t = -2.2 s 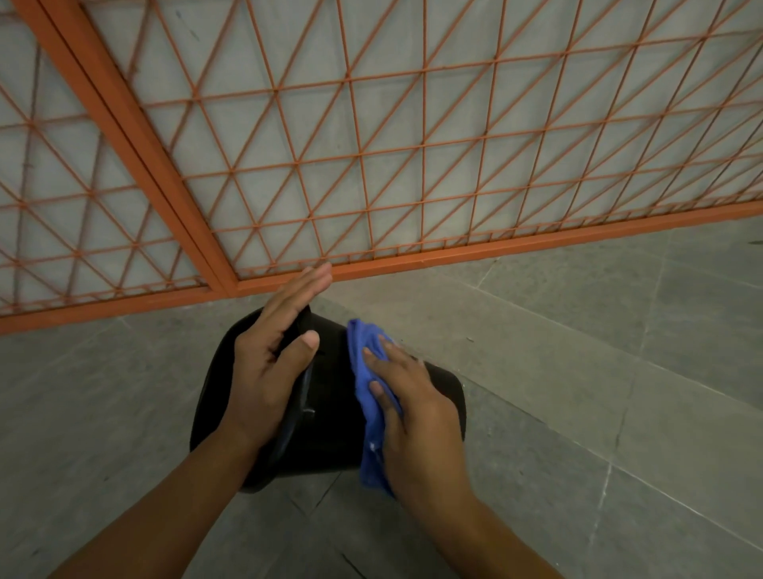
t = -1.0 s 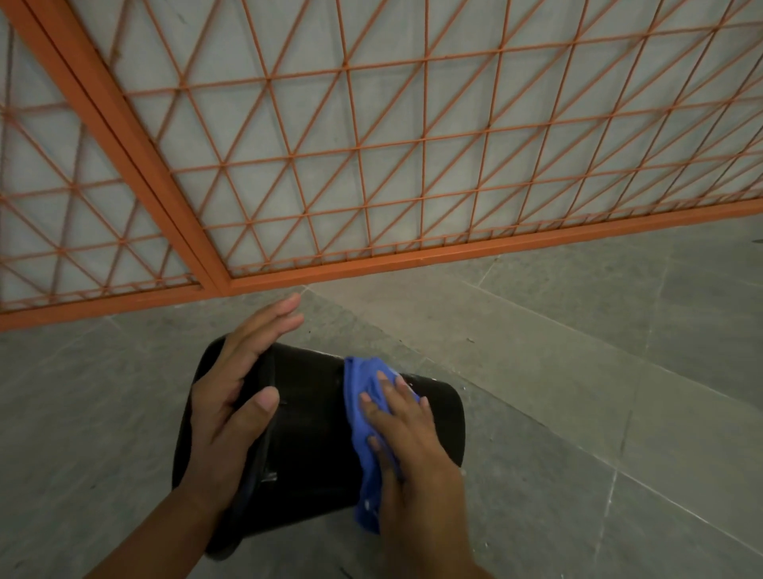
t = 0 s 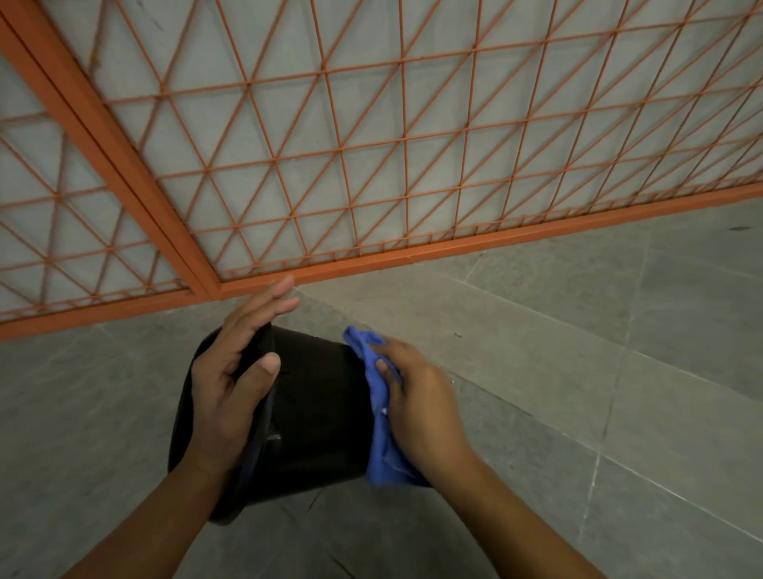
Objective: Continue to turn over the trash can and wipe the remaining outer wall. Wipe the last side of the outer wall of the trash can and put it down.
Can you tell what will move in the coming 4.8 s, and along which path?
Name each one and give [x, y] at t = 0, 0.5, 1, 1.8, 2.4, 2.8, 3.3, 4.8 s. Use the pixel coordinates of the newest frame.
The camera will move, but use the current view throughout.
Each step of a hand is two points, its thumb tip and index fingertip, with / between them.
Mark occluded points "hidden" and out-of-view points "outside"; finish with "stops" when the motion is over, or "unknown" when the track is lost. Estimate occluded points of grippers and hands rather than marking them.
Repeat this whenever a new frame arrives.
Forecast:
black trash can: [303, 415] [299, 408] [307, 409] [319, 403] [321, 400] [313, 424] [317, 452] [327, 437]
blue cloth: [379, 408] [385, 402] [420, 416] [438, 442] [463, 507] [451, 504] [465, 520] [366, 457]
left hand: [290, 340]/[296, 295] [259, 332]/[268, 282] [266, 335]/[272, 282] [296, 328]/[309, 282] [272, 330]/[301, 277] [258, 347]/[236, 301] [290, 418]/[272, 328] [347, 376]/[317, 304]
right hand: [373, 360]/[360, 341] [387, 353]/[374, 336] [429, 370]/[418, 357] [466, 386]/[451, 384] [469, 455]/[462, 442] [456, 455]/[441, 443] [468, 469]/[453, 442] [364, 430]/[346, 381]

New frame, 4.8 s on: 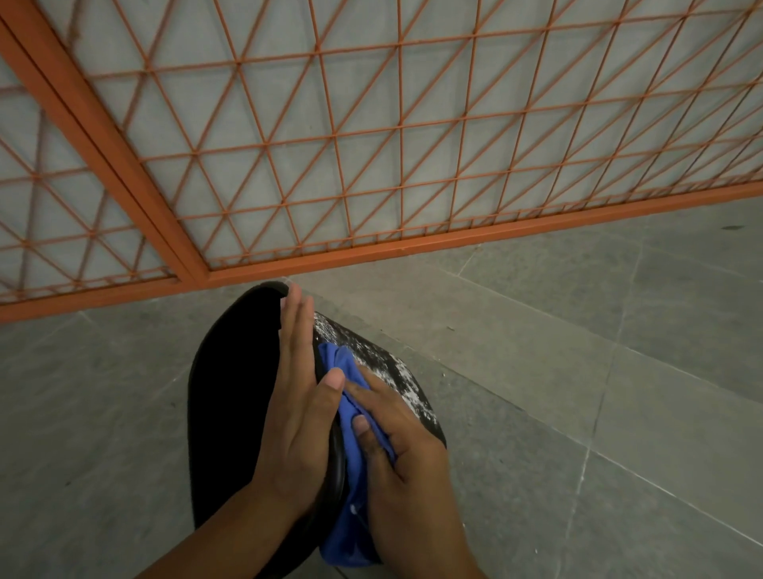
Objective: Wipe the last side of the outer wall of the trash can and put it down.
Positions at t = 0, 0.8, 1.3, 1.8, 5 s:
blue cloth: [352, 451] [372, 460] [352, 461] [363, 457] [398, 460]
left hand: [334, 367]/[305, 292] [337, 365]/[332, 299] [327, 362]/[322, 298] [321, 359]/[318, 295] [329, 360]/[328, 306]
right hand: [351, 423]/[332, 372] [369, 427]/[347, 387] [360, 429]/[346, 374] [362, 422]/[351, 377] [393, 425]/[388, 386]

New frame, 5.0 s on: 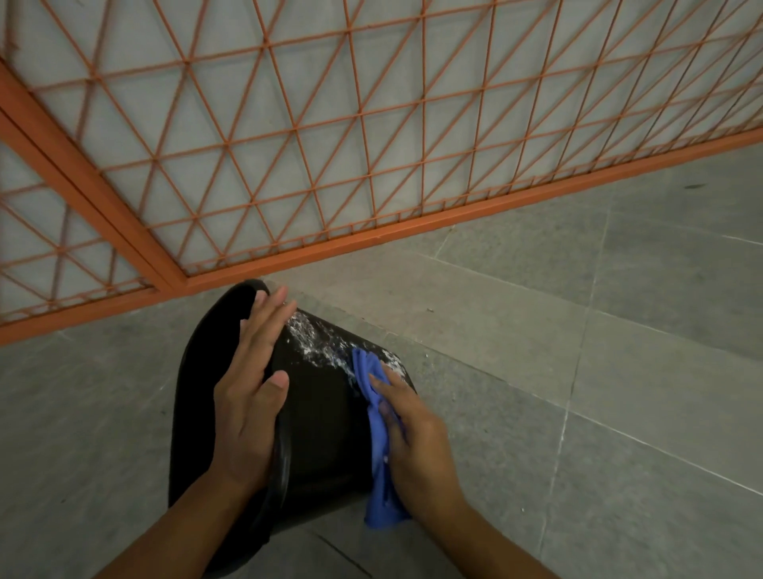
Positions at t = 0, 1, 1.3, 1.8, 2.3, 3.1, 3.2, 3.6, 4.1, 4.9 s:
blue cloth: [378, 437] [371, 461] [397, 453] [377, 456] [386, 452] [377, 462] [398, 437] [410, 439] [428, 455] [415, 448]
left hand: [295, 347]/[295, 297] [279, 357]/[283, 301] [289, 352]/[295, 300] [290, 346]/[289, 296] [288, 346]/[291, 298] [275, 349]/[283, 300] [276, 351]/[283, 302] [284, 349]/[290, 303] [283, 350]/[292, 301] [272, 354]/[285, 305]
right hand: [372, 404]/[363, 369] [365, 429]/[355, 395] [391, 417]/[388, 384] [379, 408]/[375, 378] [390, 403]/[383, 378] [383, 407]/[375, 380] [402, 394]/[397, 372] [414, 391]/[400, 388] [431, 410]/[414, 412] [418, 406]/[412, 391]

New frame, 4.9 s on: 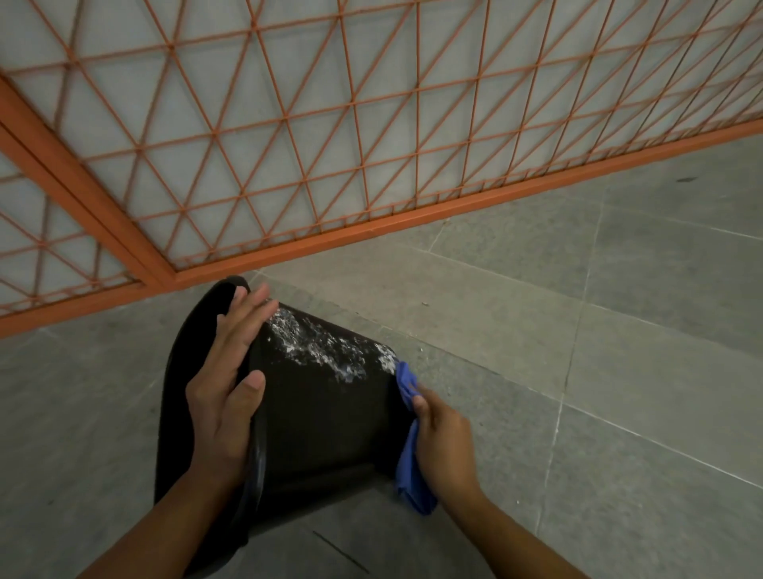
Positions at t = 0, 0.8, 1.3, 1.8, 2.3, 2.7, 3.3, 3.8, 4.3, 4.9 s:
black trash can: [281, 418] [281, 414] [279, 410] [283, 408] [277, 410] [284, 399] [286, 395] [284, 401] [281, 401] [286, 383]
blue cloth: [410, 442] [315, 415] [322, 386] [325, 382] [321, 386] [316, 365] [332, 381] [326, 395] [328, 360] [301, 350]
left hand: [263, 350]/[277, 298] [277, 343]/[272, 287] [275, 339]/[263, 275] [293, 343]/[277, 280] [264, 315]/[251, 262] [281, 316]/[272, 257] [282, 320]/[276, 251] [282, 316]/[278, 253] [275, 321]/[272, 257] [282, 314]/[259, 247]
right hand: [413, 400]/[407, 385] [311, 365]/[296, 339] [307, 344]/[297, 318] [311, 340]/[301, 310] [308, 346]/[295, 315] [302, 323]/[291, 296] [320, 334]/[315, 299] [318, 337]/[307, 309] [321, 308]/[315, 286] [291, 341]/[284, 302]

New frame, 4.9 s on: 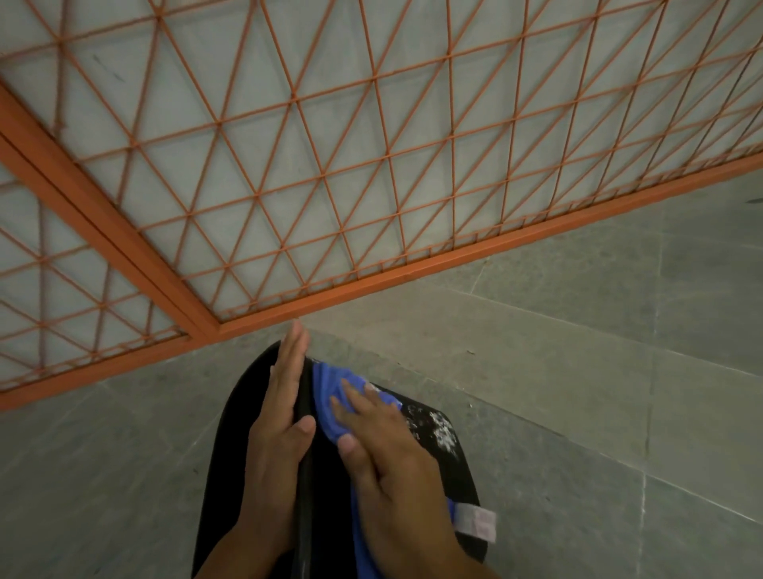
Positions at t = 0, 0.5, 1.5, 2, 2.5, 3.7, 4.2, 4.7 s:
black trash can: [334, 480] [335, 468] hidden hidden [325, 483] [320, 511] [312, 517] [318, 516]
blue cloth: [348, 439] [342, 435] [335, 436] [331, 436] [341, 460] [374, 491] [411, 486] [413, 484]
right hand: [338, 435]/[328, 380] [324, 374]/[308, 352] unknown

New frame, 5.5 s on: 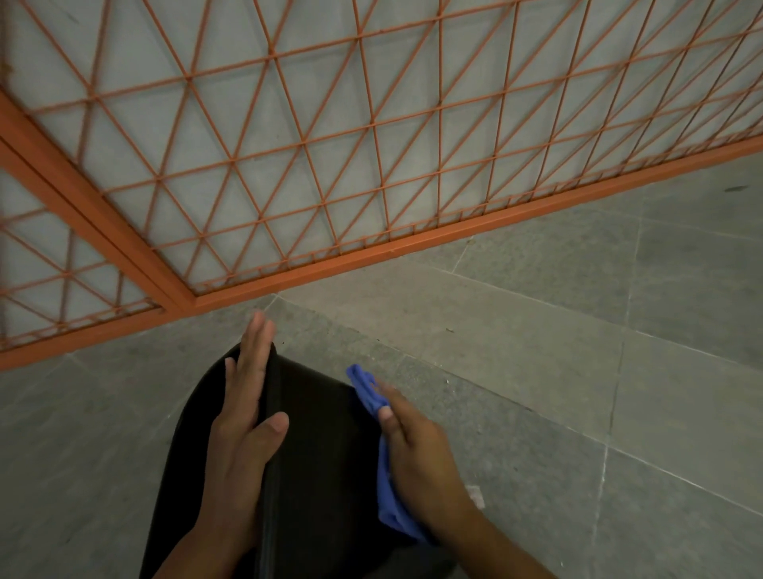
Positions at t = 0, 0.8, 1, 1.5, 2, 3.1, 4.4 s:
black trash can: [291, 478] [296, 497] [301, 495] [297, 505] [294, 505] [302, 489] [314, 505]
blue cloth: [385, 456] [420, 503] [426, 476] [430, 517] [431, 527] [355, 441] [446, 490]
left hand: [296, 392]/[269, 308] [302, 398]/[284, 311] [303, 401]/[286, 313] [304, 398]/[288, 312] [298, 394]/[278, 307] [331, 393]/[301, 307] [350, 389]/[334, 303]
right hand: [385, 405]/[370, 377] [421, 444]/[414, 416] [430, 423]/[422, 402] [437, 449]/[427, 433] [434, 469]/[430, 441] [352, 423]/[339, 382] [454, 428]/[436, 445]

